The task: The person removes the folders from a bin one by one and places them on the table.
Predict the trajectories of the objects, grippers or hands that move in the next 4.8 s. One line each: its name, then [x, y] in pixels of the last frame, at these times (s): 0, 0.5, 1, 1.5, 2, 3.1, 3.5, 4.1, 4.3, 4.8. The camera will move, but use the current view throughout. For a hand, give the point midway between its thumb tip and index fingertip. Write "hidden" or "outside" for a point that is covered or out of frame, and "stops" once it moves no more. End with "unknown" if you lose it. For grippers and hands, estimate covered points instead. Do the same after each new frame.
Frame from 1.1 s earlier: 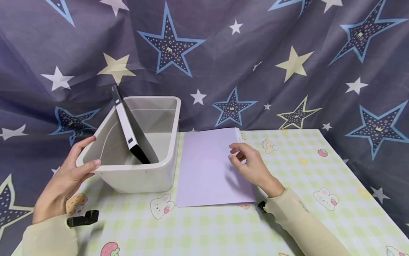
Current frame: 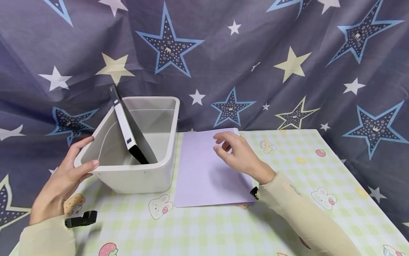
right hand: [209, 142] [200, 138] [191, 134] [183, 128] [175, 125] [154, 124] [145, 125] [131, 126] [124, 126] [117, 133]

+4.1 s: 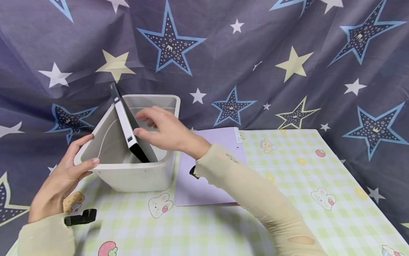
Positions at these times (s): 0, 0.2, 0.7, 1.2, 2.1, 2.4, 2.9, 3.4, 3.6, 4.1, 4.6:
black folder with white label: [134, 132] [134, 132] [136, 130] [138, 127] [148, 130] [149, 130] [150, 129] [150, 128] stops
right hand: [132, 125] [125, 125] [118, 132] [128, 128] [139, 120] [138, 119] [142, 118] [145, 117] [145, 119] [149, 118] [152, 114]

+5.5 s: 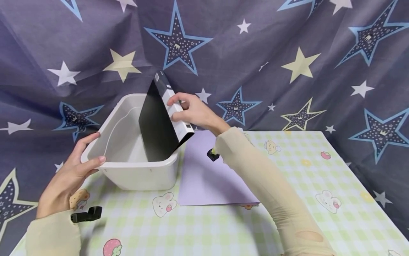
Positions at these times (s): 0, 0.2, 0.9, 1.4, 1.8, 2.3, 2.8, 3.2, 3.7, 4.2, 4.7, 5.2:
black folder with white label: [161, 124] [162, 124] [163, 124] [164, 124] [166, 124] [169, 121] [171, 120] [173, 120] [178, 118] [186, 118] [194, 119] [202, 120]
right hand: [166, 113] [169, 114] [172, 116] [177, 115] [181, 116] [186, 114] [189, 115] [194, 114] [202, 116] [212, 118] [222, 118] [232, 120]

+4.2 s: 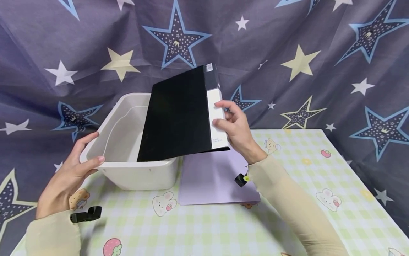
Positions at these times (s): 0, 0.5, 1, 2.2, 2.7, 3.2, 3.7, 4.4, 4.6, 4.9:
black folder with white label: [184, 116] [192, 116] [200, 117] [225, 125] [235, 129] [242, 137] [252, 139] [261, 141] [263, 142] [265, 144]
right hand: [210, 115] [220, 116] [230, 117] [259, 127] [270, 132] [274, 137] [284, 139] [293, 141] stops

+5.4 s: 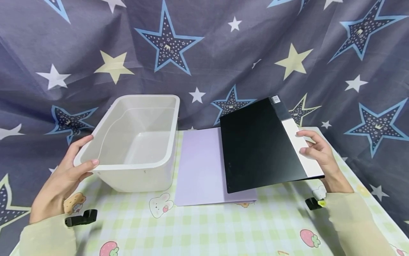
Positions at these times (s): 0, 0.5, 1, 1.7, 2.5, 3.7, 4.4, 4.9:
black folder with white label: [265, 145] [273, 147] [280, 149] [287, 151] [293, 152] [289, 156] stops
right hand: [293, 142] [301, 143] [309, 145] [316, 147] [321, 147] [312, 151] [313, 154] [312, 156]

